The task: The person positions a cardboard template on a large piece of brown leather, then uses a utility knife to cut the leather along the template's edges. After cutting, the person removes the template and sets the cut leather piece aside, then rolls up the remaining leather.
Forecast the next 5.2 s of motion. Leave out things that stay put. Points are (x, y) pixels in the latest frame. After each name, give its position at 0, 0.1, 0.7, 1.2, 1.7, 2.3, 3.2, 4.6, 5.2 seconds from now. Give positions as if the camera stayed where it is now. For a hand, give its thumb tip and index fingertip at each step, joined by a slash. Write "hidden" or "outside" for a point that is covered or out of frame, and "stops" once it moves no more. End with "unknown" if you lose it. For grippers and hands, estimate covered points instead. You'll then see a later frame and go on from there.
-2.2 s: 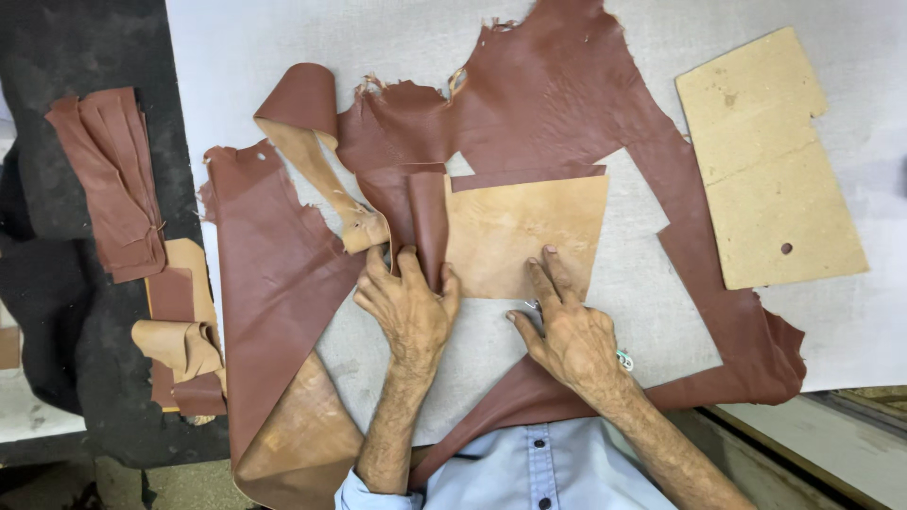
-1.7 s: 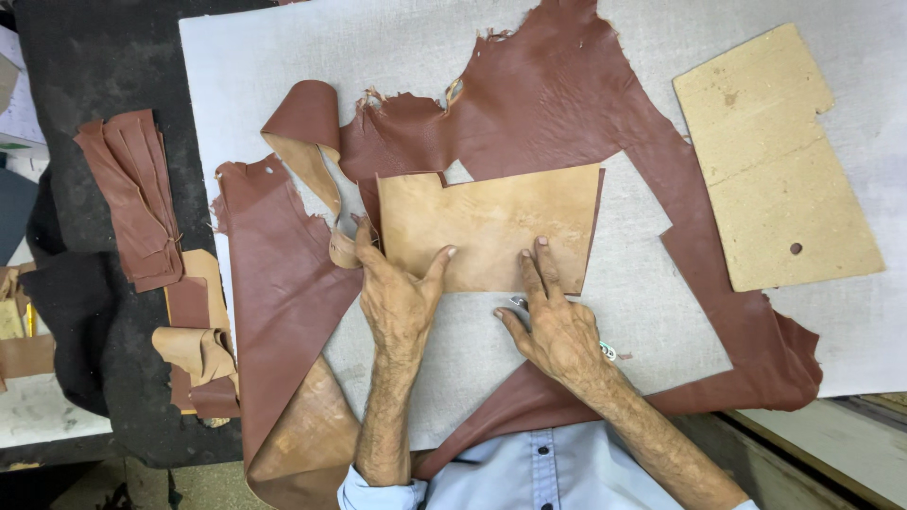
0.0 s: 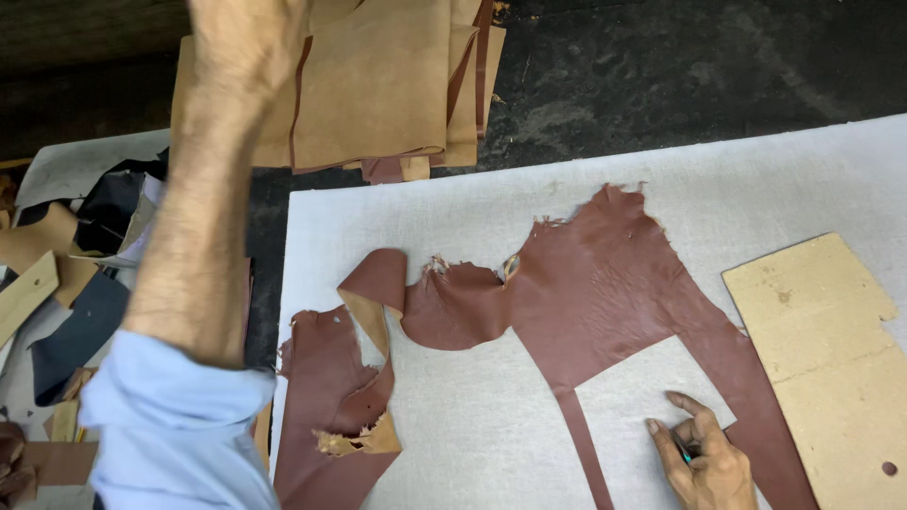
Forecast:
small notched cut leather panels: hidden (397, 20) (400, 52) (401, 68) hidden hidden hidden hidden hidden
cardboard template with a hole: (829, 368) (829, 368) (829, 368) (829, 368) (828, 359) (866, 394) outside outside hidden
large brown leather hide with tan underside: (567, 326) (567, 326) (567, 326) (567, 326) (567, 326) (567, 326) (567, 326) (567, 326) (591, 499)
teal utility knife: (686, 453) (685, 453) (684, 453) (678, 453) outside outside outside outside outside
right hand: (653, 427)/(675, 400) (654, 426)/(676, 403) (658, 426)/(676, 403) (650, 427)/(668, 395) (872, 480)/outside outside outside outside outside

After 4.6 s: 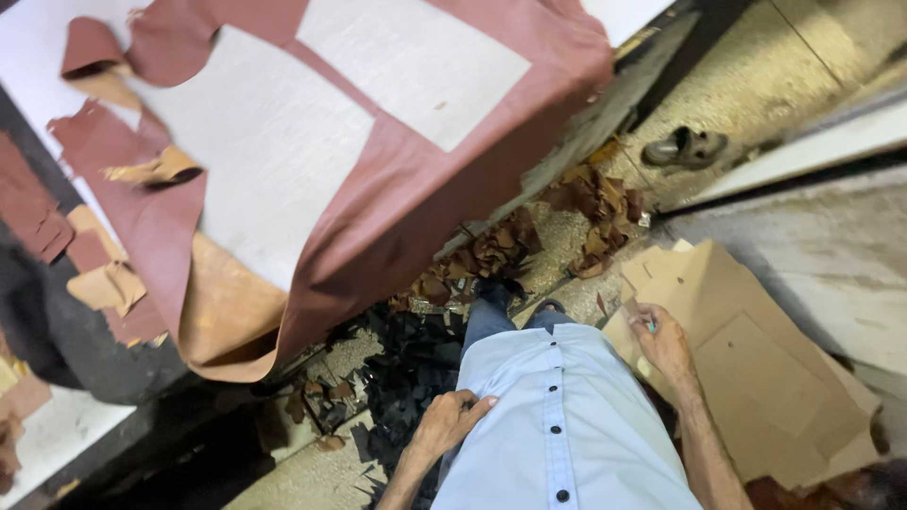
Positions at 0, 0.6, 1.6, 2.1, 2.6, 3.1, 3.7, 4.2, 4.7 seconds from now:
large brown leather hide with tan underside: (371, 163) (413, 148) (246, 64) (368, 38) (380, 75) (334, 113) (402, 69) (328, 109) (367, 132)
teal utility knife: (649, 324) (602, 151) hidden hidden hidden (499, 49) hidden hidden (558, 107)
left hand: (491, 403)/(471, 418) (343, 350)/(323, 360) outside/(3, 341) (183, 145)/(190, 179) (268, 197)/(216, 203) (242, 217)/(214, 227) (373, 241)/(365, 266) (443, 242)/(434, 259) (438, 245)/(439, 255)
right hand: (624, 309)/(634, 296) (578, 97)/(598, 96) outside outside unknown

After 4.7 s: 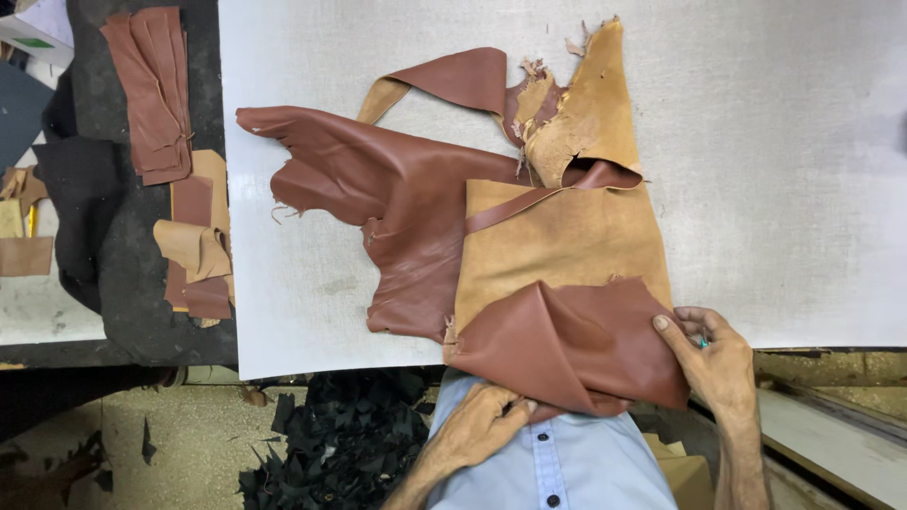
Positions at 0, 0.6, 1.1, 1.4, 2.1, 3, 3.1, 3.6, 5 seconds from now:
large brown leather hide with tan underside: (517, 241) (514, 179) (492, 146) (551, 220) (776, 51) (708, 46) stops
teal utility knife: (701, 343) (705, 283) (656, 234) (614, 338) hidden (666, 218) (672, 225) (609, 201) (567, 141)
bunch of reddish-brown leather strips: (150, 95) (150, 95) (150, 95) (150, 95) (150, 95) (150, 95) (150, 95) (150, 95) outside
left hand: (526, 405)/(518, 408) (478, 240)/(422, 164) (473, 256)/(450, 204) (455, 275)/(479, 239) (824, 107)/outside outside/(726, 388) (686, 484)/(709, 371) (514, 326)/(499, 280) outside
right hand: (663, 323)/(685, 308) (660, 233)/(726, 168) (632, 224)/(622, 201) (576, 331)/(570, 316) (737, 147)/(741, 114) (631, 217)/(677, 171) (634, 224)/(673, 179) (589, 209)/(612, 171) (563, 179)/(589, 146)

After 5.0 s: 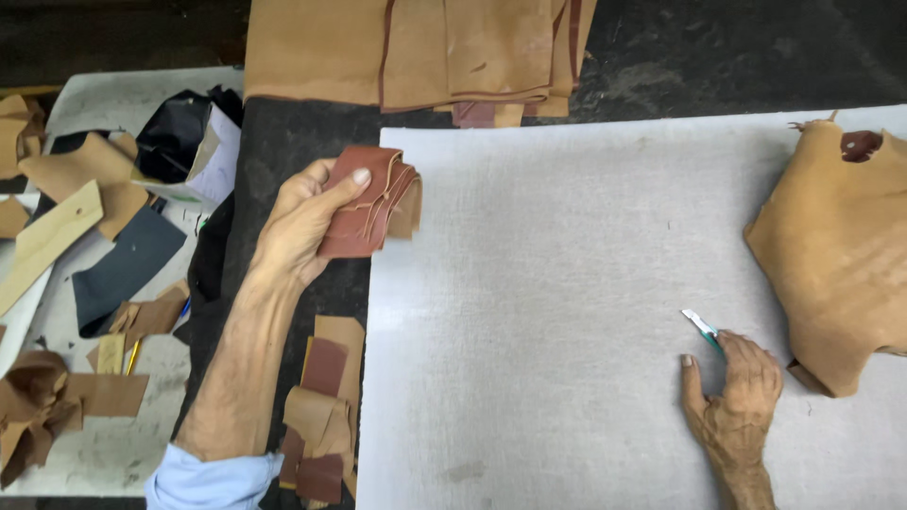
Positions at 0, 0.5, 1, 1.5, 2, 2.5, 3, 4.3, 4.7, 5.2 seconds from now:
small notched cut leather panels: (499, 42) (499, 42) (499, 42) (499, 42) (499, 42) (534, 39) (586, 142) (654, 283) (618, 260) (602, 260)
teal utility knife: (709, 336) (702, 346) (707, 340) (787, 406) stops
bunch of reddish-brown leather strips: (371, 198) outside (498, 22) (498, 22) (498, 22) (507, 26) (582, 141) (619, 307) (608, 275) (594, 275)
stack of large tan leather panels: (411, 51) (411, 51) (411, 51) (411, 51) (411, 51) (417, 57) (468, 145) (523, 250) (513, 244) (510, 243)
left hand: (362, 171)/(368, 165) outside (521, 193)/(496, 143) (552, 275)/(537, 251) (562, 277)/(543, 252) (560, 279)/(542, 251) (552, 278)/(551, 257) (606, 395)/(591, 361) (589, 378)/(564, 343) (598, 404)/(562, 327)
right hand: (689, 360)/(722, 335) (684, 368)/(719, 343) (684, 361)/(723, 336) (570, 76)/(594, 114) (547, 36)/(554, 53) (561, 54)/(557, 52) (662, 210)/(659, 207) (643, 419)/(627, 395) (615, 360)/(584, 328) (615, 339)/(570, 316)

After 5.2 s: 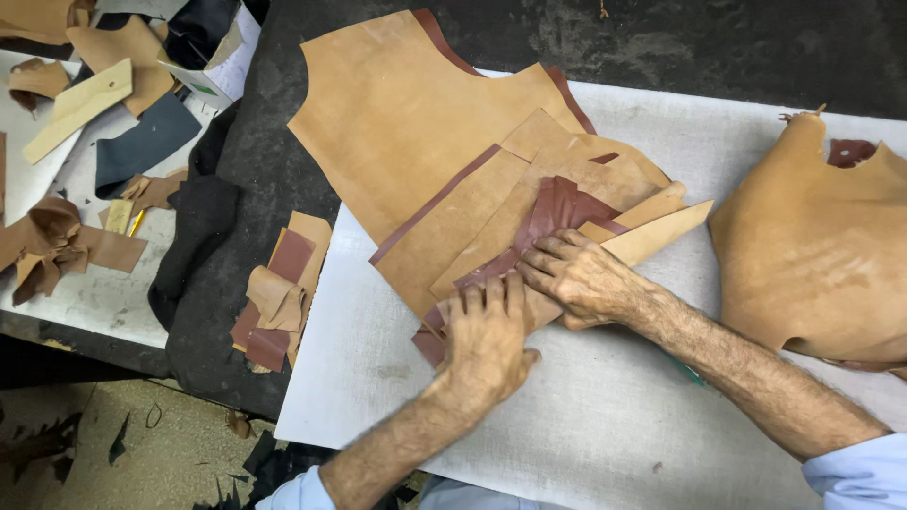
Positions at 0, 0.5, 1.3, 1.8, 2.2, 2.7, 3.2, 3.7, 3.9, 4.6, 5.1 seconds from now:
small notched cut leather panels: (546, 203) (560, 219) (540, 339) (552, 306) (546, 305) (551, 301) hidden hidden hidden hidden hidden
bunch of reddish-brown leather strips: (546, 224) (549, 242) (574, 346) (577, 324) (572, 312) (573, 316) hidden hidden hidden hidden hidden
stack of large tan leather panels: (482, 184) (499, 184) (488, 296) (493, 269) (494, 275) (496, 284) (503, 314) (503, 323) (514, 348) (513, 334) (516, 313)
left hand: (528, 349)/(508, 269) (496, 316)/(509, 278) (496, 460)/(486, 386) (483, 432)/(473, 371) (482, 431)/(476, 348) (463, 412)/(469, 349) (465, 438)/(464, 357) (460, 436)/(471, 347) (459, 458)/(476, 375) (460, 410)/(468, 328) (455, 383)/(468, 300)
right hand: (563, 297)/(525, 267) (557, 310)/(531, 267) (541, 429)/(536, 399) (535, 427)/(496, 344) (535, 398)/(509, 341) (539, 394)/(529, 360) (529, 419)/(500, 339) (533, 420)/(520, 365) (539, 443)/(529, 380) (537, 409)/(519, 347) (529, 355)/(502, 295)

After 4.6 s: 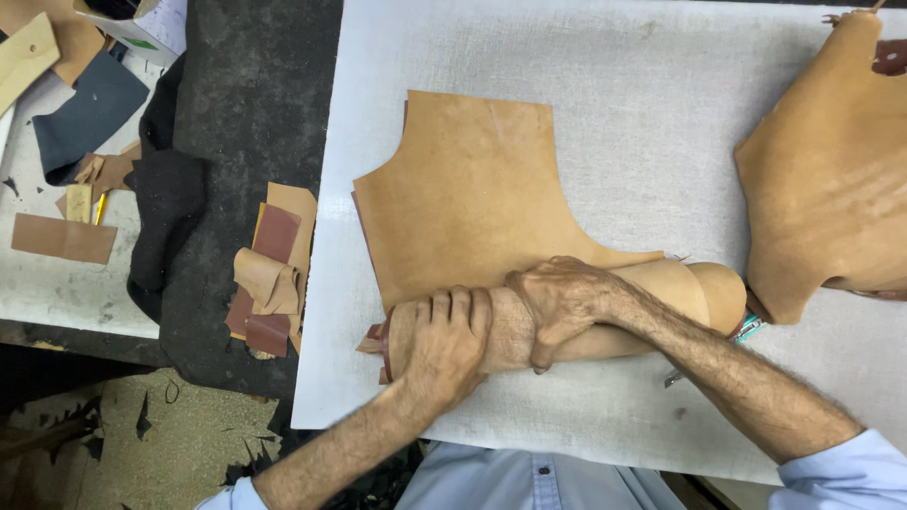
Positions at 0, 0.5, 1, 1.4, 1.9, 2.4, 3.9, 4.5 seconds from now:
stack of large tan leather panels: (524, 290) (525, 268) (534, 306) (535, 284) (548, 230) (549, 207) (599, 430) (537, 409)
left hand: (474, 371)/(476, 288) (467, 345)/(473, 257) (485, 368)/(482, 292) (489, 318)/(493, 252) (498, 268)/(491, 172) (515, 288)/(508, 268) (599, 490)/(585, 389) (539, 461)/(540, 377)
right hand: (555, 365)/(530, 302) (542, 310)/(510, 250) (544, 369)/(515, 277) (549, 332)/(520, 259) (545, 278)/(521, 187) (552, 242)/(527, 167) (702, 450)/(646, 330) outside/(561, 410)

